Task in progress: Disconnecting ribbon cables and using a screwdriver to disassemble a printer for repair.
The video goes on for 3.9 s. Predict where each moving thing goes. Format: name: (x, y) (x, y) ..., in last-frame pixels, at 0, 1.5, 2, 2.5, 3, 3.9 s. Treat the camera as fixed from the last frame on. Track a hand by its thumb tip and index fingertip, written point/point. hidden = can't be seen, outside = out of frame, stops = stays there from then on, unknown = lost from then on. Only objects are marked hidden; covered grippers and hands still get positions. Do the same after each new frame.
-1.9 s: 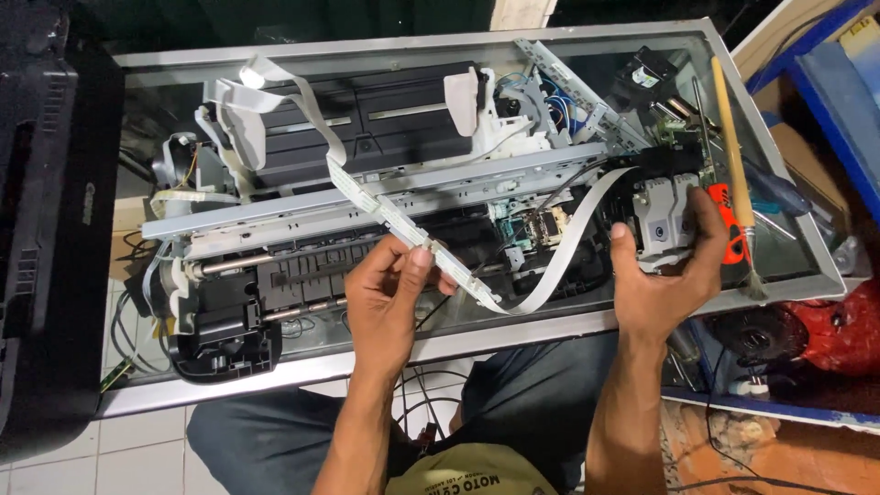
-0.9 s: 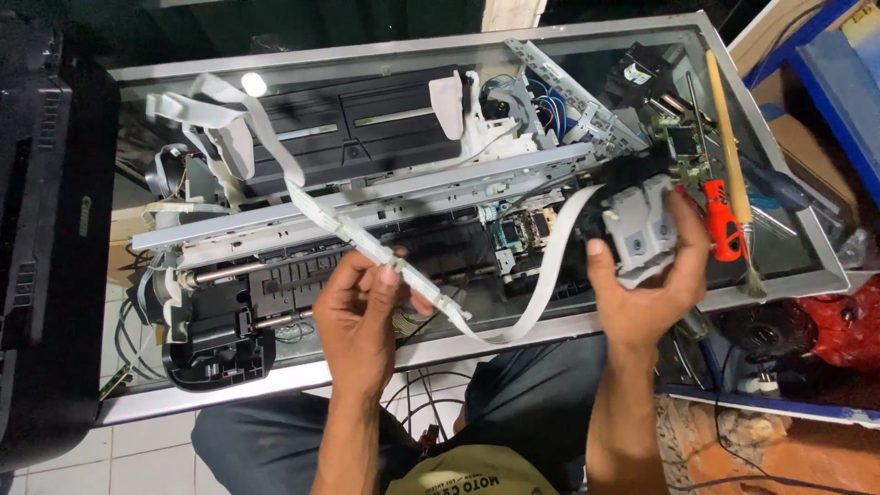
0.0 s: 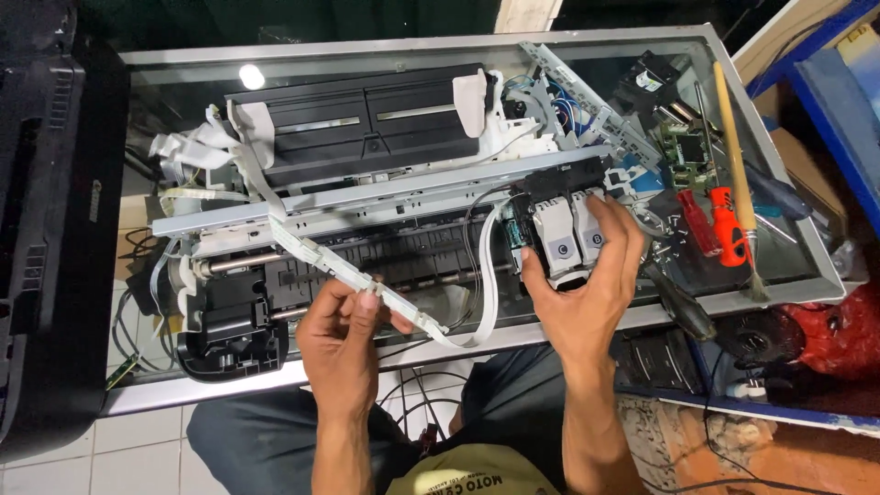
white ribbon cable with plastic guide: (357, 279) (396, 306) (389, 308) (398, 306) (383, 304) (386, 301)
left hand: (374, 295)/(382, 295) (391, 306)/(393, 307) (383, 309)/(392, 304) (378, 306)/(389, 285) (364, 306)/(375, 287) (347, 293)/(351, 256)
right hand: (533, 243)/(590, 202) (437, 348)/(445, 310) (438, 328)/(439, 326) (444, 334)/(448, 329) (449, 312)/(439, 322) (494, 299)/(519, 258)

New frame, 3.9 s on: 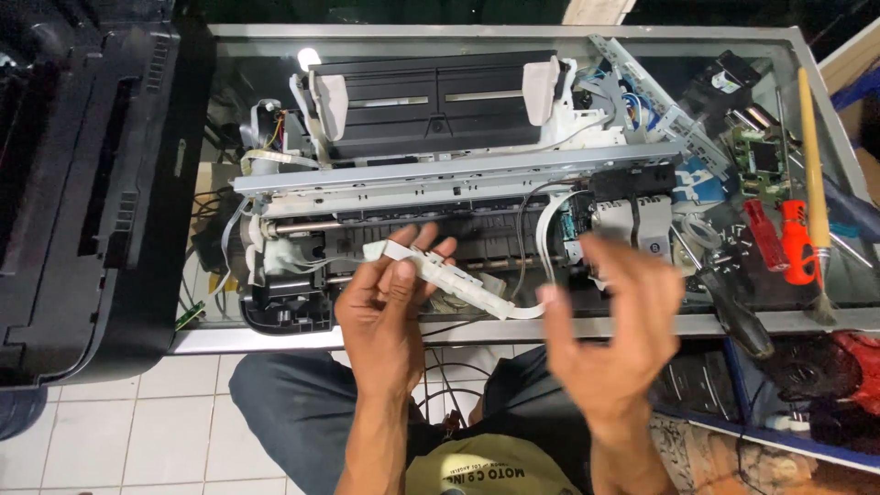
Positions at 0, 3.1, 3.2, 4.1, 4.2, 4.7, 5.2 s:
print head carriage with grey cartridge covers: (633, 217) hidden hidden (852, 153) (829, 152) (781, 159) (769, 163)
white ribbon cable with plastic guide: (443, 276) (683, 82) (692, 66) (779, 46) (764, 52) (722, 84) (711, 90)
left hand: (409, 264)/(412, 230) (747, 100)/(724, 132) (761, 77)/(744, 120) (774, 39)/(769, 35) (753, 49)/(747, 49) (725, 95)/(709, 86) (713, 116)/(698, 96)

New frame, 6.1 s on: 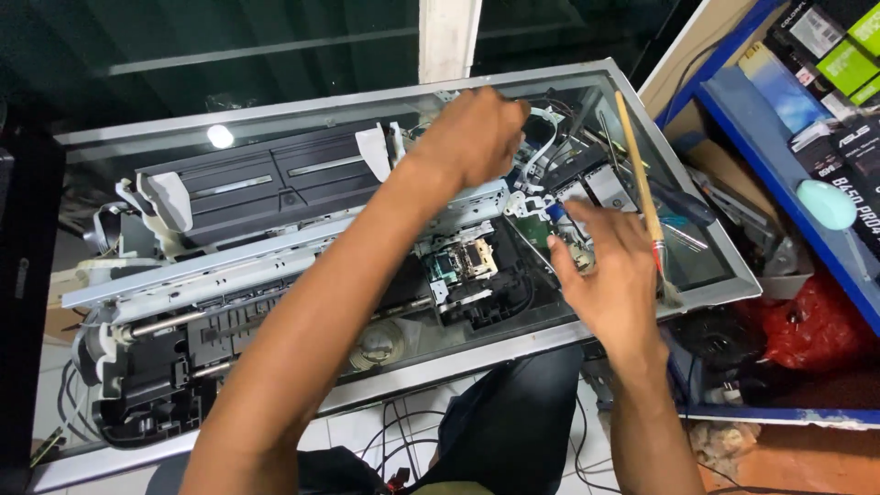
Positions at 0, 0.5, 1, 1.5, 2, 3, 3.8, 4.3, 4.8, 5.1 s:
white ribbon cable with plastic guide: (529, 114) (467, 119) stops
long black-handled screwdriver: (550, 261) (537, 248) (558, 242) (565, 227) (536, 282) (484, 356) (486, 356) (488, 354) (494, 360) (492, 351)
left hand: (507, 137)/(502, 136) (524, 213)/(535, 212) (512, 200)/(532, 203) (521, 133)/(519, 134) (504, 93)/(517, 100) (395, 231)/(418, 188) (388, 216)/(418, 191) (391, 212)/(418, 192) (404, 252)/(422, 205) (492, 340)/(484, 355)
right hand: (556, 235)/(566, 205) (540, 256)/(545, 249) (561, 241)/(560, 241) (572, 234)/(563, 228) (562, 357)/(512, 293) (502, 406)/(485, 361) (507, 406)/(489, 363) (508, 406)/(489, 360) (518, 412)/(517, 377) (502, 413)/(515, 390)

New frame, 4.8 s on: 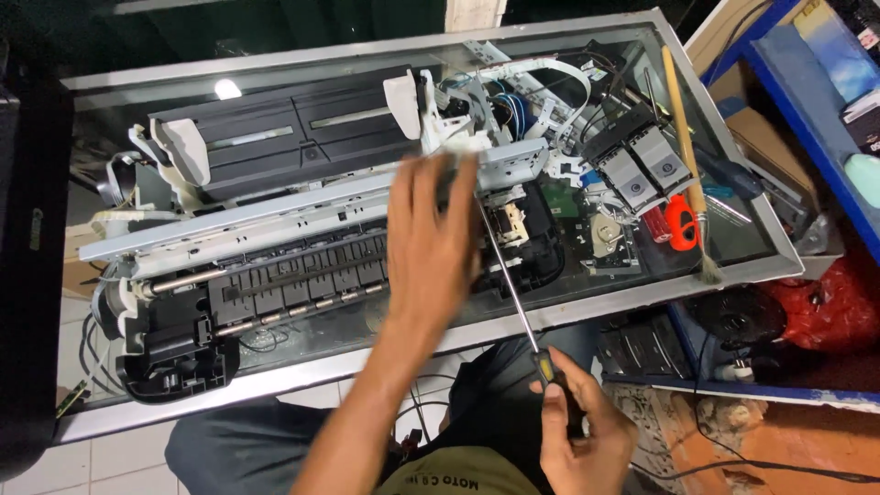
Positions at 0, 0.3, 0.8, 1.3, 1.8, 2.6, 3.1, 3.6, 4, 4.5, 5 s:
left hand: (440, 214)/(465, 163) (530, 310)/(520, 325) (524, 306)/(528, 323) (524, 313)/(531, 330) (524, 312)/(543, 314) (538, 318)/(541, 319) (532, 314)/(548, 318) (527, 320)/(549, 323) (534, 315)/(552, 323) (527, 314)/(556, 324) (540, 323)/(558, 326)
right hand: (553, 384)/(552, 349) (538, 385)/(553, 362) (559, 413)/(536, 382) (552, 414)/(519, 385) (564, 414)/(522, 382) (526, 412)/(547, 371) (541, 414)/(551, 378) (565, 401)/(556, 365) (560, 398)/(555, 366) (561, 399)/(566, 367) (542, 405)/(561, 375)

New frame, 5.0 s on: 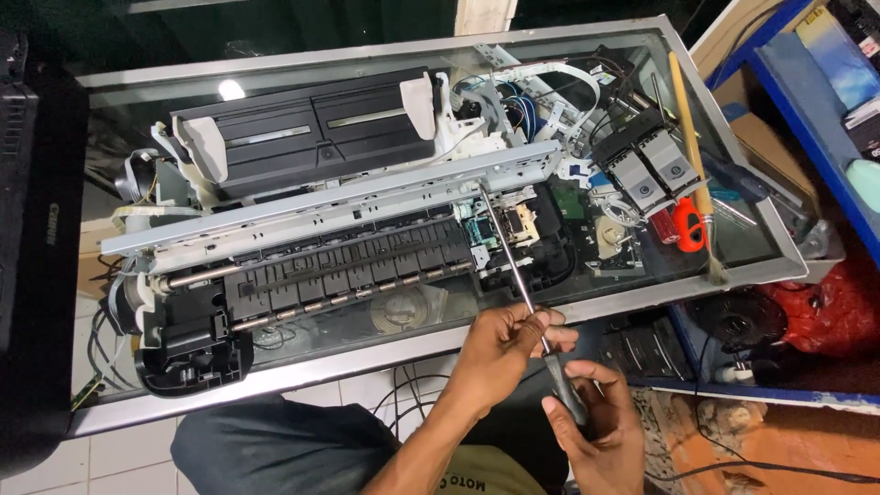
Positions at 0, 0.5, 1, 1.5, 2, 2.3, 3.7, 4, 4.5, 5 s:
long black-handled screwdriver: (538, 325) (559, 335) (560, 342) (558, 370) (687, 346) (681, 291) (627, 236) (669, 227) (578, 282) (415, 348)
small silver screw: (480, 187) (510, 212) (514, 238) (561, 270) (575, 298) (594, 284) hidden hidden hidden hidden
left hand: (548, 320)/(565, 323) (500, 284)/(518, 255) (512, 246)/(523, 225) (555, 275)/(560, 263) (574, 298)/(583, 290) (591, 283)/(598, 279) (634, 302)/(626, 270) (638, 302)/(625, 271) (520, 292)/(534, 284) (386, 241)/(397, 254)
right hand: (549, 401)/(567, 372) (566, 405)/(584, 374) (566, 400)/(586, 378) (544, 393)/(533, 367) (596, 342)/(605, 333) (601, 295)/(613, 269) (606, 232)/(600, 229) (630, 235)/(633, 222) (568, 278)/(541, 283) (411, 334)/(374, 343)

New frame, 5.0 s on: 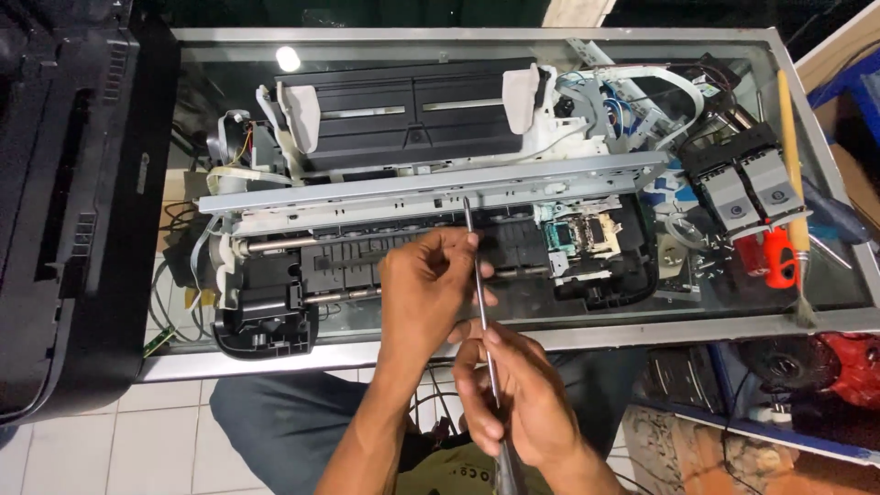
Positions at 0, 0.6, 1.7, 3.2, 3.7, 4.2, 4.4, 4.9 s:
long black-handled screwdriver: (490, 351) (478, 356) (460, 362) (480, 362) (482, 363) (482, 360) (481, 361) (455, 361)
left hand: (473, 237)/(481, 252) (455, 229)/(464, 246) (457, 216)/(467, 252) (459, 216)/(467, 254) (468, 219)/(473, 251) (460, 214)/(465, 256) (457, 212)/(467, 250) (452, 215)/(464, 252)
right hand: (487, 336)/(446, 338) (480, 376)/(445, 334) (476, 440)/(454, 421) (496, 414)/(475, 422) (491, 399)/(477, 420) (519, 395)/(472, 407) (504, 433)/(463, 405) (496, 406)/(442, 392)

